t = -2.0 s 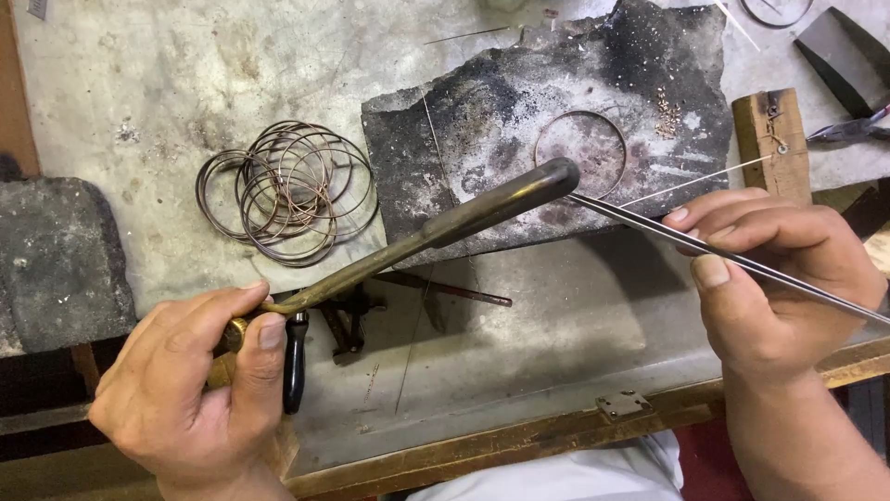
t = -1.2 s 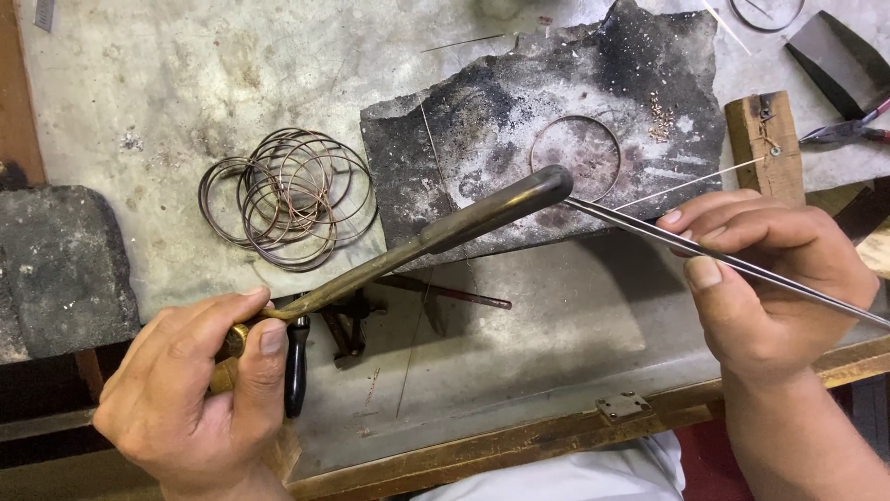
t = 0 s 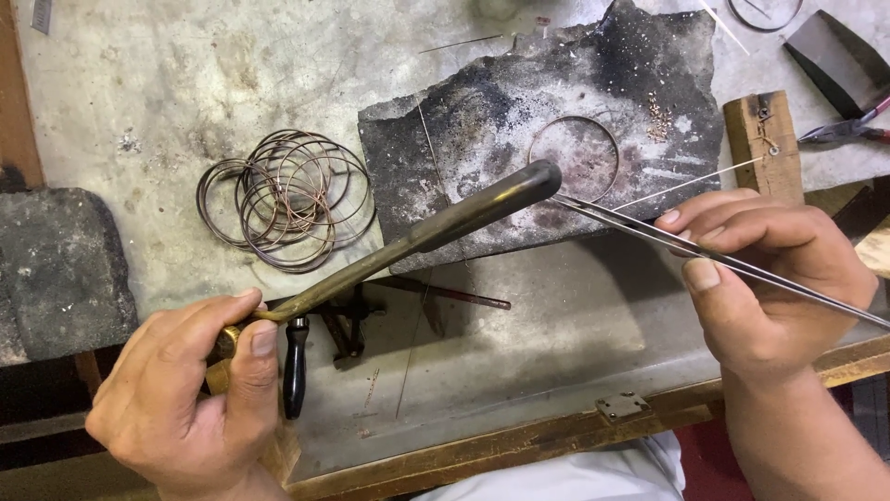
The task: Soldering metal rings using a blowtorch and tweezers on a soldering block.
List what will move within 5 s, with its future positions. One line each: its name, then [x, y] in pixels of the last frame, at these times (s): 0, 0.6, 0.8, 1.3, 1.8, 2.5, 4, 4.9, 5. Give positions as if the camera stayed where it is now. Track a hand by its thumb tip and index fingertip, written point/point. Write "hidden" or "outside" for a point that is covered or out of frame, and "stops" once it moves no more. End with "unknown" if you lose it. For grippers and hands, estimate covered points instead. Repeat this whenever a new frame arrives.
brass blowtorch: [398, 250] [398, 251] [398, 251] [389, 246] [404, 252] [404, 250] [369, 233] [336, 214] [337, 223]
long steel tweezers: [727, 262] [727, 262] [728, 262] [729, 258] [728, 262] [726, 261] [743, 254] [817, 227] [806, 225]
thin metal ring: [573, 160] [573, 160] [573, 160] [573, 160] [573, 160] [573, 160] [573, 160] [613, 174] [612, 182]
left hand: [258, 320]/[249, 298] [256, 322]/[245, 298] [256, 322]/[245, 298] [247, 321]/[237, 297] [267, 320]/[257, 300] [269, 317]/[254, 296] [227, 321]/[220, 299] [209, 322]/[203, 295] [207, 321]/[202, 298]
right hand: [692, 255]/[719, 243] [692, 254]/[719, 242] [691, 255]/[719, 243] [700, 256]/[725, 240] [690, 255]/[717, 240] [691, 256]/[718, 240] [711, 250]/[736, 237] [809, 220]/[812, 214] [798, 224]/[795, 217]

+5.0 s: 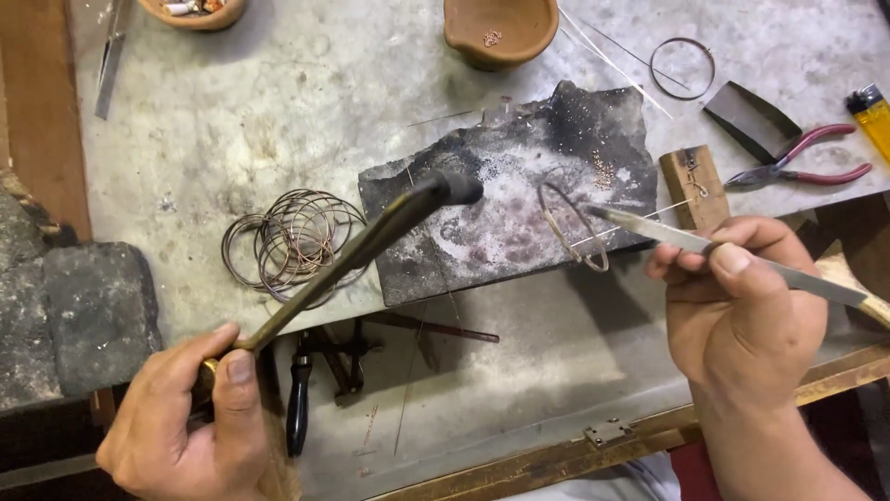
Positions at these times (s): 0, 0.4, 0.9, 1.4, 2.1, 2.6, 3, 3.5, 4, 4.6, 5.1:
brass blowtorch: [342, 266] [377, 282] [327, 253] [313, 258] [309, 252] [266, 250] [191, 235] [195, 217] [314, 233] [401, 269] [397, 269]
long steel tweezers: [730, 255] [709, 259] [695, 313] [663, 342] [820, 165] [783, 182] [502, 313] [423, 254] [659, 267] [730, 331] [712, 316]
thin metal ring: [573, 225] [560, 240] [564, 202] [552, 225] [685, 117] [679, 93] stops
thin metal ring: hidden hidden hidden hidden hidden hidden hidden [285, 252] [472, 242] [519, 245] [519, 245]
left hand: [234, 348]/[229, 332] [254, 356]/[249, 335] [227, 345]/[223, 330] [222, 345]/[219, 331] [223, 339]/[217, 321] [195, 346]/[194, 330] [140, 358]/[147, 338] [130, 360]/[139, 339] [209, 340]/[213, 327] [296, 338]/[285, 322] [294, 340]/[285, 323]
right hand: [723, 254]/[721, 249] [706, 261]/[703, 253] [674, 312]/[701, 309] [642, 340]/[668, 344] [829, 177]/[828, 174] [801, 201]/[779, 220] [447, 312]/[450, 292] [376, 251]/[382, 242] [631, 263]/[642, 238] [718, 324]/[720, 312] [712, 310]/[715, 306]

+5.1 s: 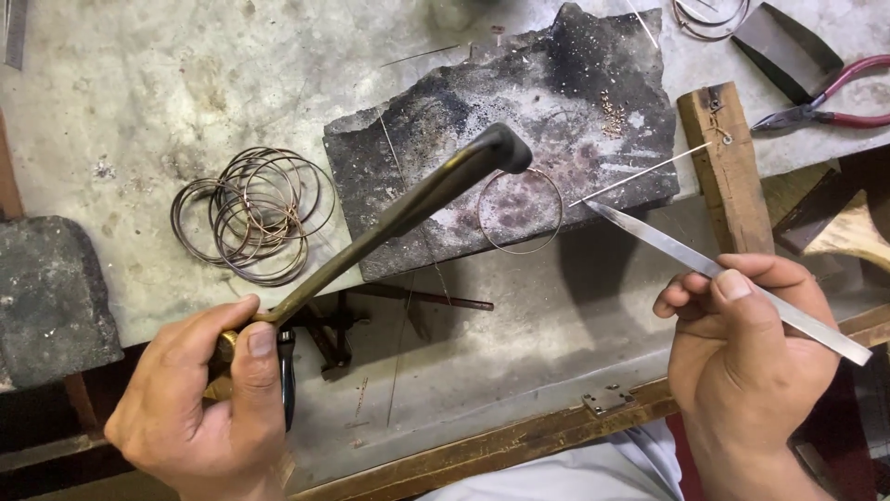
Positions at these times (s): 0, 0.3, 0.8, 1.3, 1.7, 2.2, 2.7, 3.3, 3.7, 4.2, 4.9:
brass blowtorch: [373, 238] [393, 239] [402, 239] [406, 239] [396, 238] [399, 241] [392, 241] [392, 241] [385, 242] [397, 242] [330, 232]
long steel tweezers: [729, 281] [725, 263] [711, 253] [707, 256] [710, 254] [706, 276] [710, 261] [698, 260] [694, 260] [692, 259] [713, 273]
thin silver solder wire: [640, 174] [670, 123] [655, 118] [658, 121] [665, 118] [648, 148] [651, 134] [640, 133] [634, 133] [638, 129] [645, 150]
left hand: [255, 324]/[245, 304] [273, 318]/[262, 302] [283, 317]/[271, 302] [287, 317]/[271, 299] [278, 315]/[265, 297] [289, 308]/[277, 296] [266, 318]/[256, 299] [270, 318]/[257, 299] [260, 322]/[250, 301] [274, 317]/[259, 299] [232, 317]/[223, 298]
right hand: [729, 275]/[732, 270] [715, 256]/[734, 246] [701, 244]/[715, 240] [698, 248]/[709, 244] [698, 250]/[714, 243] [691, 268]/[711, 263] [698, 255]/[718, 247] [685, 255]/[706, 248] [682, 256]/[701, 248] [681, 254]/[696, 247] [707, 268]/[721, 255]

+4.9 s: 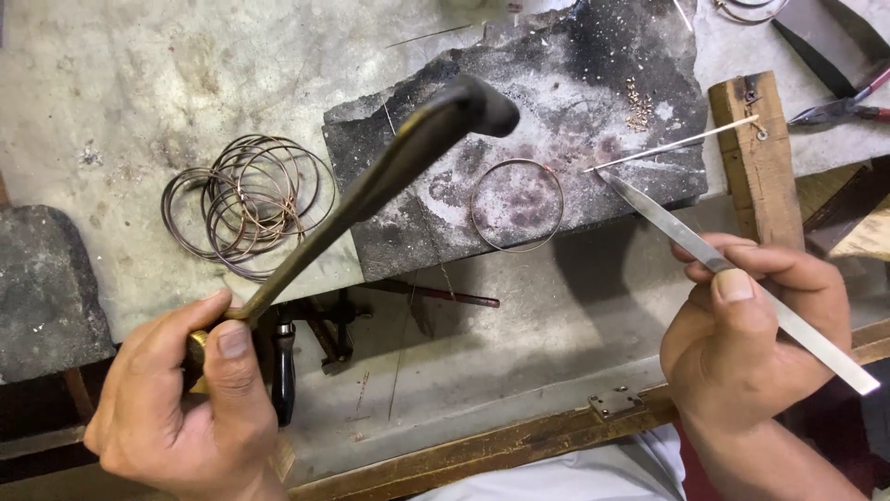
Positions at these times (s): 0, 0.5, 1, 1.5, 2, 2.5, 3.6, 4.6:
brass blowtorch: [328, 230] [282, 234] [281, 233] [283, 232] [281, 232] [281, 232] [315, 230] [369, 237]
long steel tweezers: [738, 281] [753, 286] [748, 269] [746, 273] [748, 273] [750, 275] [751, 292] [724, 239]
left hand: [222, 322]/[214, 299] [201, 325]/[193, 304] [198, 326]/[192, 303] [203, 330]/[197, 301] [201, 330]/[195, 304] [203, 327]/[194, 302] [215, 330]/[205, 302] [243, 324]/[235, 303]
right hand: [732, 276]/[748, 261] [734, 273]/[771, 265] [727, 252]/[753, 242] [723, 255]/[749, 245] [727, 255]/[753, 245] [730, 255]/[753, 245] [718, 253]/[729, 257] [706, 227]/[722, 226]

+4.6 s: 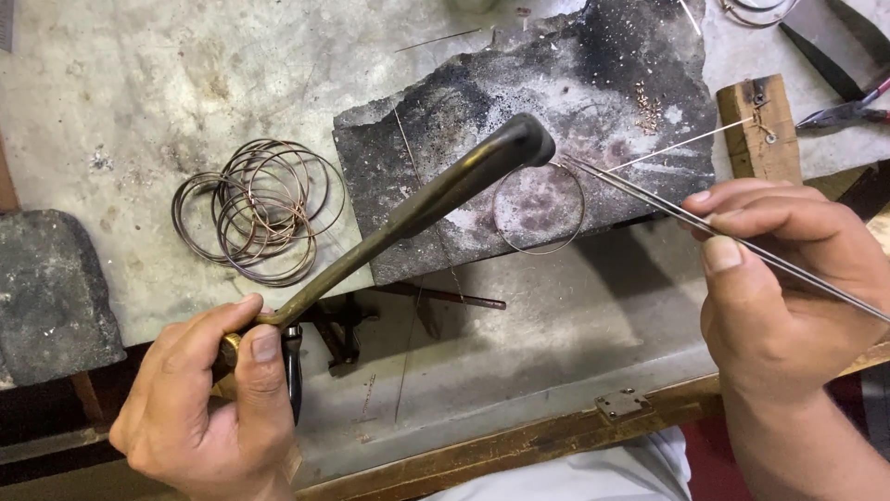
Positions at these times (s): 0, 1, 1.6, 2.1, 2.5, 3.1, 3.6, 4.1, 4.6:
brass blowtorch: [380, 239] [390, 245] [392, 244] [391, 243] [393, 245] [383, 246] [407, 246] stops
right hand: [716, 229]/[732, 228] [734, 240]/[749, 229] [721, 247]/[739, 236] stops

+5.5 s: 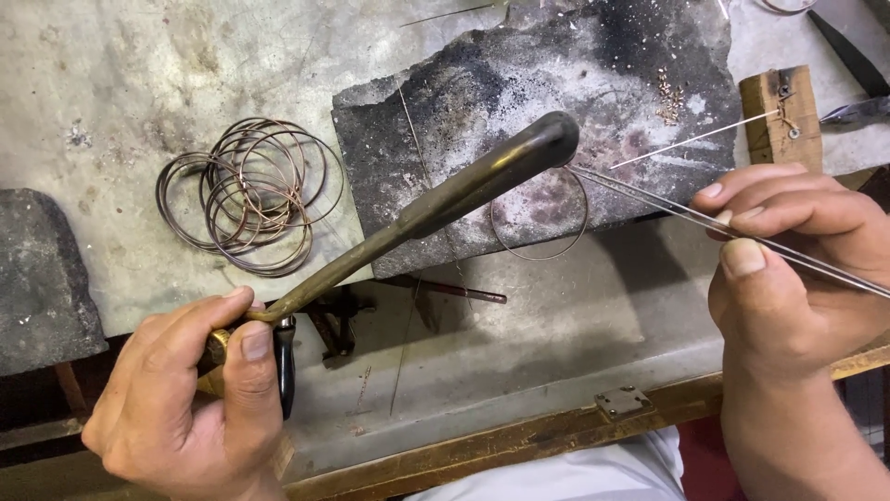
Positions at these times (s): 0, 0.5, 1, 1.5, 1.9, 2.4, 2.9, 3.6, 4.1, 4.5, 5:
brass blowtorch: [385, 238] [396, 235] [350, 220] [329, 219] [362, 238] [350, 228] [377, 232] [358, 229] [339, 222] [348, 211] [400, 212]
long steel tweezers: [737, 234] [742, 236] [748, 260] [792, 239] [806, 241] [766, 278] [730, 255] [723, 251] [741, 250] [760, 273] [751, 251]
thin metal ring: [538, 212] [538, 212] [538, 212] [589, 207] [648, 195] [541, 204] [537, 212] [537, 212] [536, 210] [536, 202] [533, 201]
left hand: [246, 322]/[236, 298] [251, 322]/[242, 294] [220, 321]/[214, 298] [205, 325]/[199, 300] [220, 337]/[213, 310] [217, 323]/[214, 299] [237, 317]/[229, 294] [224, 316]/[220, 290] [208, 317]/[204, 296] [215, 313]/[214, 293] [271, 298]/[262, 287]
right hand: [738, 241]/[755, 227] [740, 245]/[759, 230] [733, 263]/[758, 246] [794, 248]/[804, 225] [829, 259]/[815, 235] [725, 254]/[731, 248] [715, 259]/[739, 245] [721, 256]/[748, 246] [719, 244]/[742, 236] [724, 250]/[753, 247] [721, 234]/[750, 230]

